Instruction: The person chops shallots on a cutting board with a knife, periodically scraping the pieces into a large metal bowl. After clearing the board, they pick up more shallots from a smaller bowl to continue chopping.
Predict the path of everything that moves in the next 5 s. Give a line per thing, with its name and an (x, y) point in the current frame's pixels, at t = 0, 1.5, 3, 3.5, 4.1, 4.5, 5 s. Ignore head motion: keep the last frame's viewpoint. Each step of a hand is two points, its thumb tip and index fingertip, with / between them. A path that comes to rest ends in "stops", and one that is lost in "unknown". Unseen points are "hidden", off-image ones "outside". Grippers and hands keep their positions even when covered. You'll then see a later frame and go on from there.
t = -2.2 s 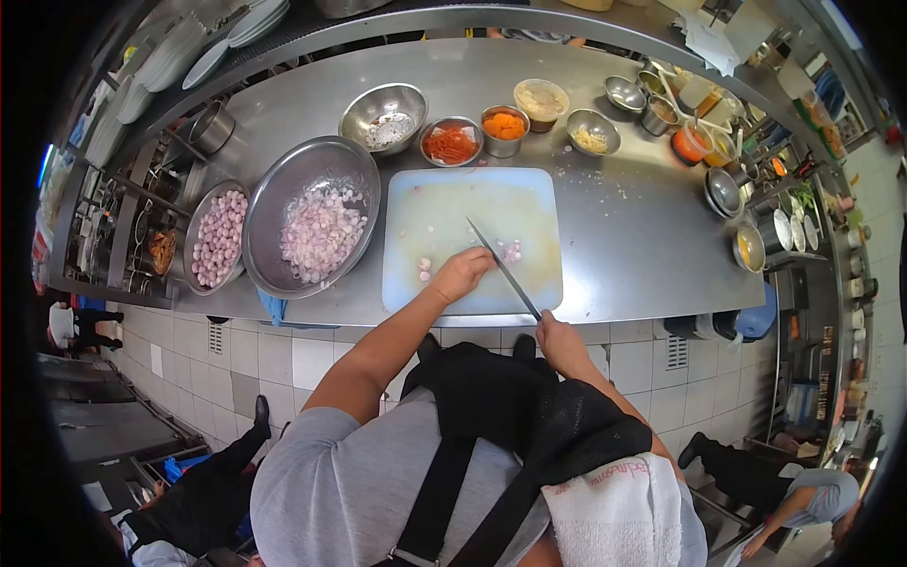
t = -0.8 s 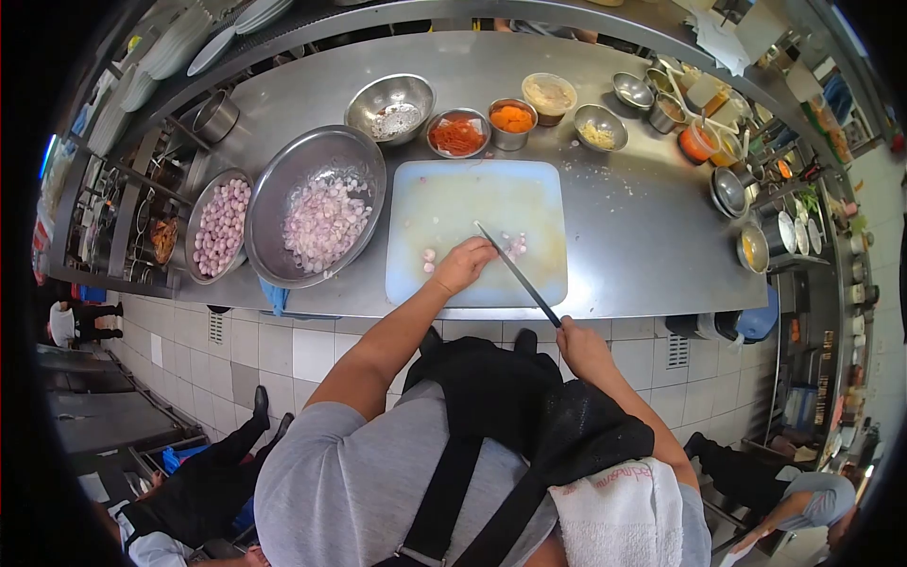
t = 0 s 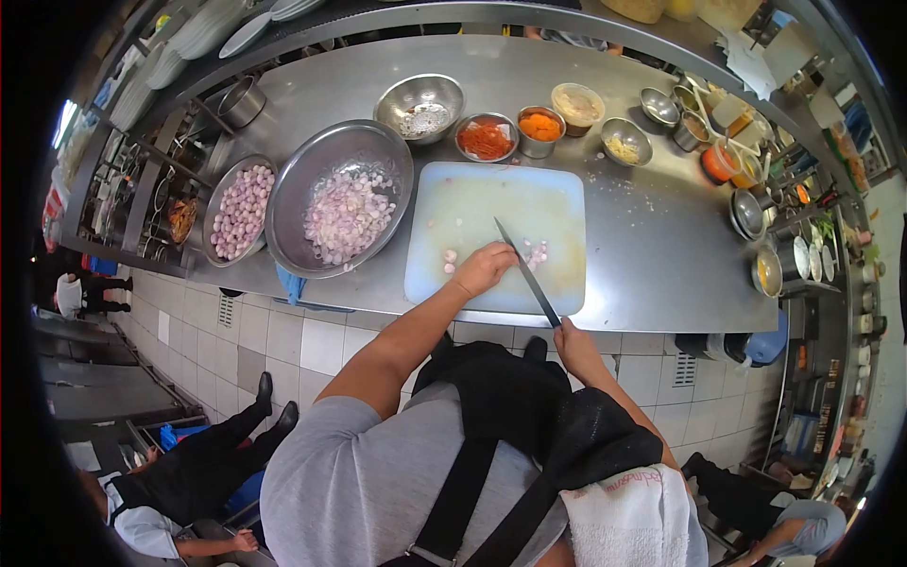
peeled shallot: (451, 257) (497, 261) stops
left hand: (510, 260)/(515, 258) (493, 267)/(496, 265) (500, 269)/(508, 267) (498, 269)/(507, 267) (497, 269)/(505, 267) (498, 270)/(505, 267) (504, 269)/(499, 262)

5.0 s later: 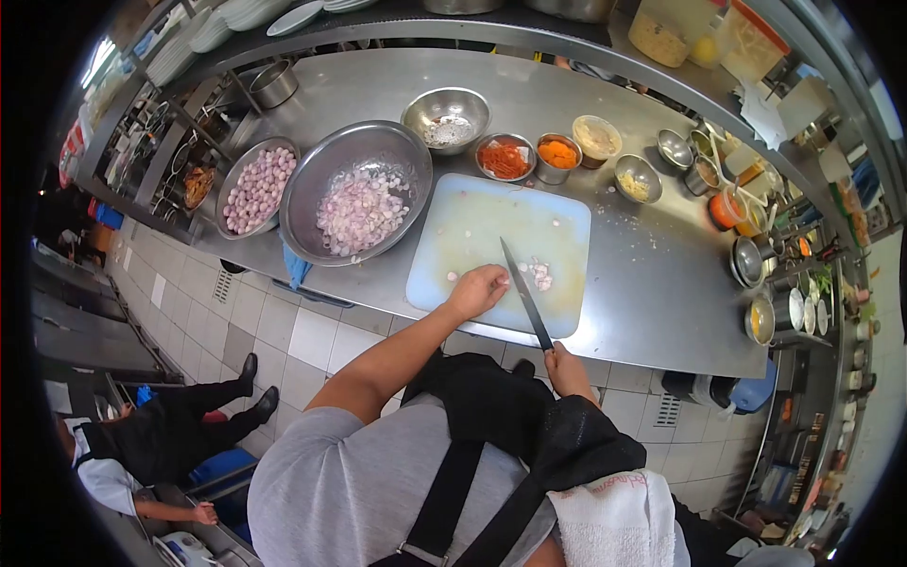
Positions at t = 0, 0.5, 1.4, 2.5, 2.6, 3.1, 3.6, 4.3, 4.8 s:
peeled shallot: (452, 276) (452, 276) (452, 276) (452, 276) (455, 276) (471, 277) (486, 277) stops
left hand: (505, 284)/(501, 277) (503, 284)/(508, 281) (501, 282)/(505, 280) (501, 283)/(504, 279) (488, 275)/(492, 270) stops

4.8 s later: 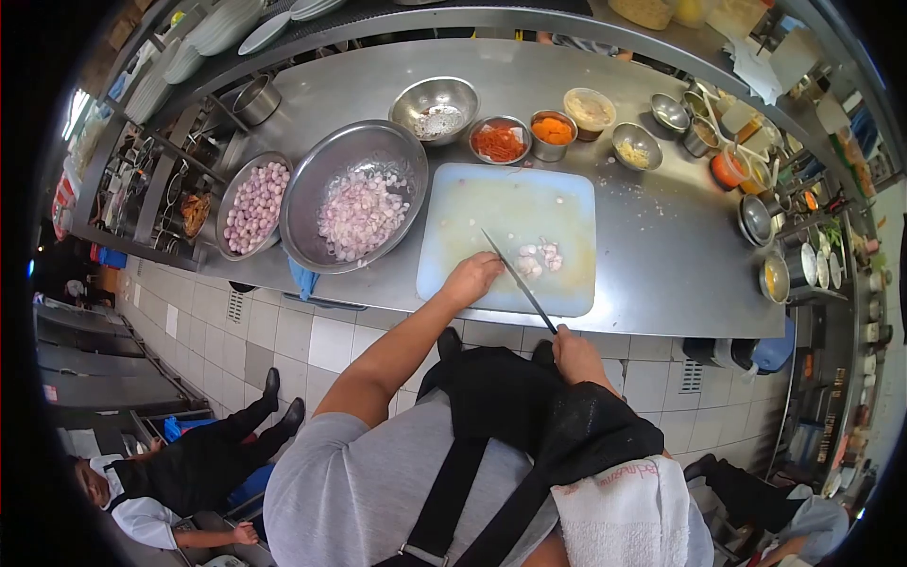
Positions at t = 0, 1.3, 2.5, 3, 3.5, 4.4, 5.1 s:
chef's knife with yellow handle: (522, 285) (517, 287) (566, 259) (602, 296) (605, 291) (477, 280) (506, 236)
pile of chopped shallots: (539, 258) (539, 258) (526, 267) (534, 263) (546, 274) (490, 224) hidden
left hand: (497, 268)/(502, 267) (495, 274)/(497, 270) (505, 248)/(500, 224) (576, 286)/(576, 258) (544, 259)/(537, 235) (499, 216)/(499, 188) (252, 126)/(259, 113)
right hand: (554, 339)/(559, 335) (547, 335)/(551, 330) (589, 333)/(592, 307) (628, 334)/(628, 314) (627, 341)/(620, 330) (473, 312)/(474, 300) (502, 334)/(502, 310)

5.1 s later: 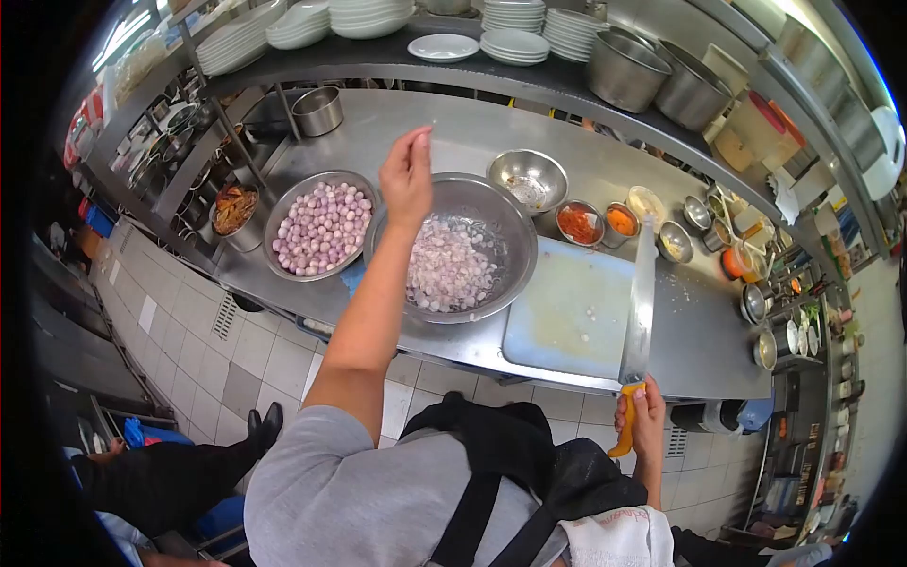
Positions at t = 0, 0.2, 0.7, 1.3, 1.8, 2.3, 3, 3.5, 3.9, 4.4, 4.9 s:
chef's knife with yellow handle: (641, 312) (631, 341) (610, 345) (565, 307) (588, 314) (584, 319) (609, 332) (603, 352) (594, 356) stops
small shallot piece: hidden hidden hidden hidden hidden (416, 225) (456, 241) (565, 316) (560, 322) (565, 320) (567, 319)
left hand: (428, 143)/(432, 132) (481, 218)/(488, 195) (594, 316)/(593, 293) (559, 211)/(555, 185) (411, 255)/(414, 255) (414, 215)/(418, 211) (464, 239)/(460, 234) (572, 316)/(570, 312) stops
right hand: (634, 385)/(627, 368) (639, 389)/(638, 377) (612, 389)/(615, 377) (593, 362)/(591, 335) (575, 363)/(588, 349) (571, 362)/(583, 350) (606, 383)/(612, 371) (607, 403)/(608, 392) (607, 406)/(611, 389) (603, 408)/(609, 385) (610, 417)/(615, 387)

